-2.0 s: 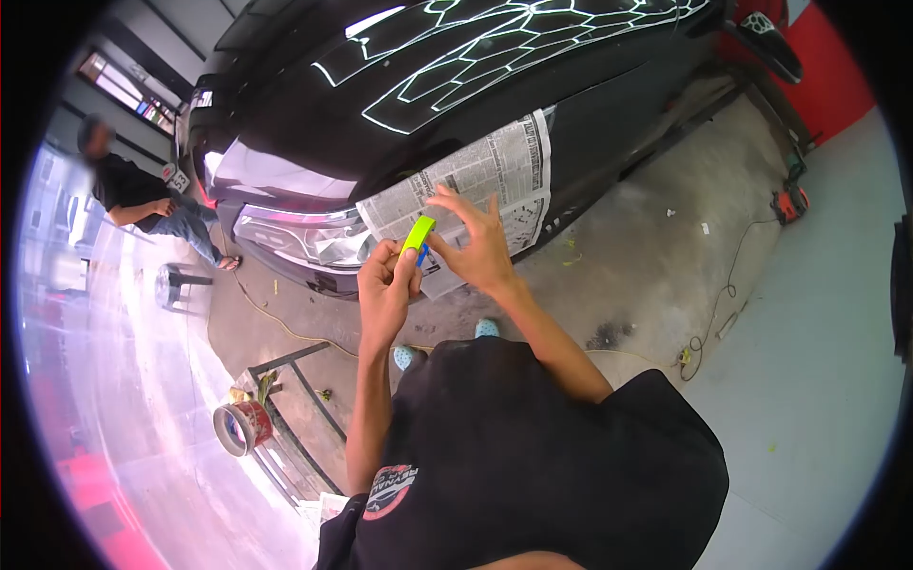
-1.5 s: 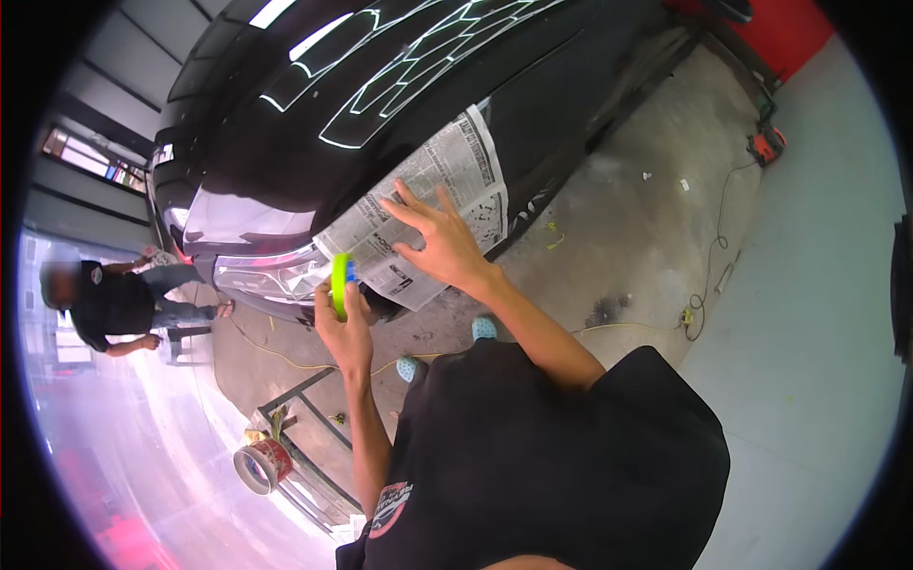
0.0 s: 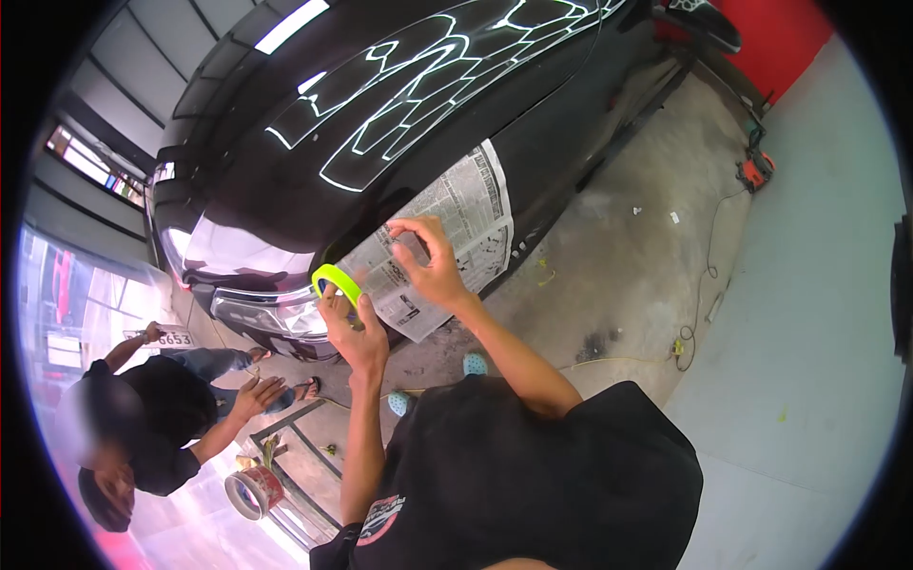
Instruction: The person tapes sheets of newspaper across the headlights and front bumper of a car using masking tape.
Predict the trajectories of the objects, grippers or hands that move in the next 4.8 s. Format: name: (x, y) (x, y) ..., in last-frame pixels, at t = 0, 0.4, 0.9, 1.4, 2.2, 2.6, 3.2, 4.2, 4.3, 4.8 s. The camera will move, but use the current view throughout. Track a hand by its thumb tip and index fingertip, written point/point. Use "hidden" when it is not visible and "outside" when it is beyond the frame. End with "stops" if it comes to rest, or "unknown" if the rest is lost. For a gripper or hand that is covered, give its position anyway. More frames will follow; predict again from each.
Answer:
neon yellow-green masking tape roll: (337, 285) (402, 269) (398, 277) (401, 281) (400, 281) (390, 290) (401, 280) (402, 282) (405, 274) (402, 284)
left hand: (361, 290)/(337, 274) (392, 279)/(402, 262) (398, 289)/(405, 290) (392, 297)/(411, 294) (384, 295)/(402, 302) (356, 277)/(387, 287) (369, 269)/(374, 267) (434, 266)/(409, 263) (431, 268)/(409, 265) (432, 278)/(411, 275)
right hand: (396, 252)/(395, 224) (400, 259)/(385, 242) (396, 266)/(391, 248) (396, 266)/(398, 249) (400, 280)/(390, 260) (404, 273)/(384, 257) (409, 256)/(397, 247) (409, 247)/(398, 244) (410, 238)/(401, 239) (413, 250)/(410, 247)

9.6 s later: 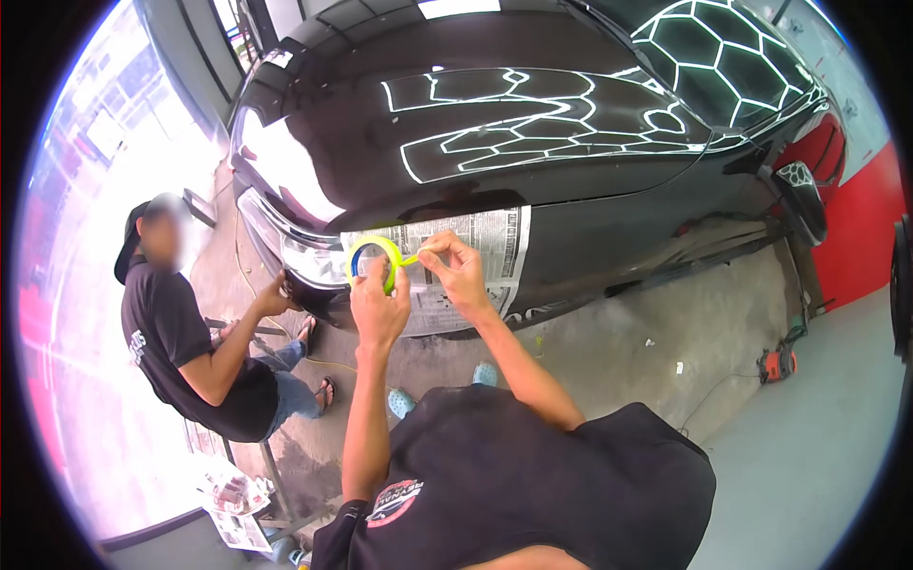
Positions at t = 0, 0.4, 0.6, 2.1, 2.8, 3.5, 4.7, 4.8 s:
neon yellow-green masking tape roll: (374, 265) (374, 271) (372, 271) (362, 247) (361, 246) (361, 245) (417, 557) (418, 565)
short strip of yellow-green tape: (409, 261) (410, 263) (405, 263) (533, 214) (533, 214) (535, 199) stops
left hand: (400, 272)/(389, 259) (397, 278)/(394, 265) (392, 273)/(393, 269) (409, 237)/(368, 234) (407, 237)/(366, 231) (397, 237)/(364, 234) (416, 548)/(427, 553) (412, 554)/(424, 555)
right hand: (418, 260)/(423, 259) (415, 257)/(419, 257) (412, 257)/(415, 257) (531, 212)/(545, 211) (548, 207)/(598, 221) (439, 291)/(465, 256) (316, 517)/(327, 506) (301, 516)/(316, 507)

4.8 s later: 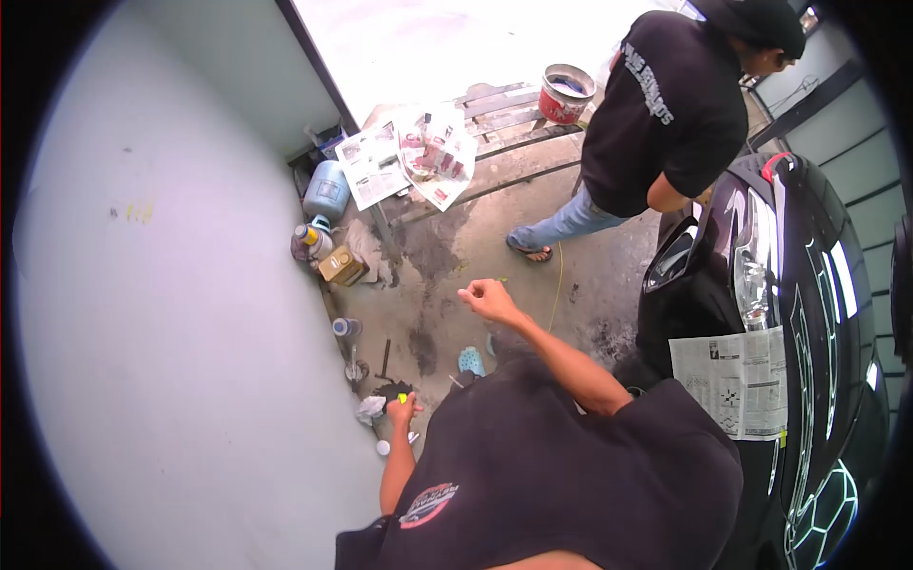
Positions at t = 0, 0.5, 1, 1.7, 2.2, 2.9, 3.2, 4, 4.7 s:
neon yellow-green masking tape roll: (402, 399) (368, 357) (337, 313) (367, 72) (472, 63) (462, 56) (485, 89) (500, 101) (617, 152)
newspaper sheet with pink colour photos: (437, 152) (437, 152) (408, 102) (460, 111) (479, 137) (500, 117) (549, 107) (545, 177) (574, 206)
left hand: (414, 392)/(416, 403) (386, 389)/(384, 402) (343, 307)/(340, 321) (381, 63)/(389, 58) (475, 78)/(479, 82) (477, 62)/(476, 68) (501, 77)/(504, 83) (523, 107)/(521, 104) (604, 182)/(607, 181)
right hand: (458, 291)/(470, 303) (455, 180)/(474, 198) (424, 88)/(431, 90) (539, 108)/(536, 97) (535, 110)/(541, 100) (519, 208)/(574, 192) (493, 219)/(522, 219) (626, 240)/(636, 241) (631, 235)/(650, 233)

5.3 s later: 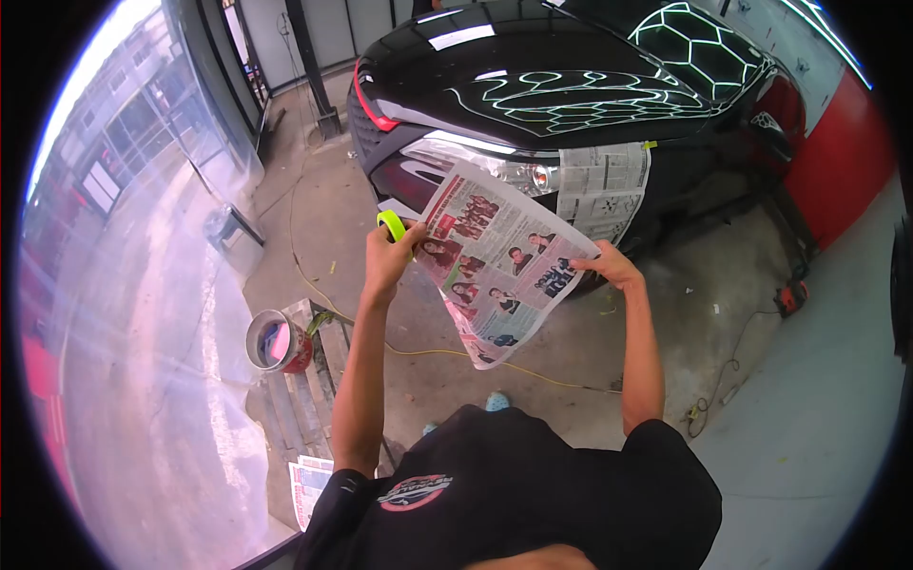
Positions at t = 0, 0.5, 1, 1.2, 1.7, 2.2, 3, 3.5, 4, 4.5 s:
neon yellow-green masking tape roll: (392, 228) (398, 251) (421, 265) (434, 264) (442, 230) (448, 194) (453, 198) (457, 197) (446, 168) (439, 165)
newspaper sheet with pink colour photos: (496, 264) (500, 261) (516, 271) (528, 267) (532, 243) (524, 206) (529, 190) (532, 187) (519, 187) (509, 182)
left hand: (421, 226)/(421, 233) (420, 239)/(422, 242) (442, 256)/(443, 259) (454, 257)/(454, 258) (462, 230)/(459, 229) (465, 193)/(465, 194) (465, 194)/(464, 197) (470, 191)/(469, 194) (460, 161)/(459, 167) (454, 156)/(450, 161)
right hand: (570, 266)/(566, 257) (570, 270)/(563, 253) (576, 278)/(574, 273) (587, 271)/(583, 269) (589, 230)/(586, 229) (579, 194)/(577, 197) (584, 182)/(578, 192) (587, 173)/(582, 186) (573, 166)/(574, 176) (567, 156)/(573, 163)

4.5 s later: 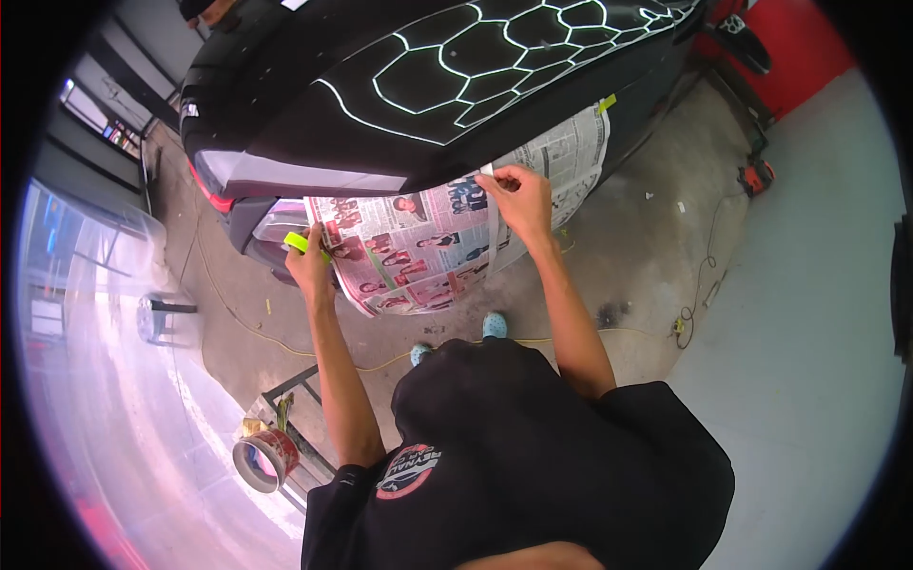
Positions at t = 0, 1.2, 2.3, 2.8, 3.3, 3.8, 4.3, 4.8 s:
neon yellow-green masking tape roll: (304, 247) (347, 269) (357, 248) (417, 265) (397, 257) (392, 259) (398, 255) (400, 249)
left hand: (316, 226)/(316, 226) (392, 246)/(362, 236) (406, 239)/(361, 212) (381, 234)/(426, 268) (422, 277)/(415, 261) (424, 275)/(414, 255) (423, 273)/(420, 259) (422, 270)/(420, 250)
right hand: (480, 178)/(493, 181) (487, 172)/(493, 170) (423, 234)/(417, 220) (426, 248)/(415, 230) (425, 251)/(422, 237) (427, 254)/(428, 242) (426, 252)/(428, 238) (427, 246)/(433, 236)

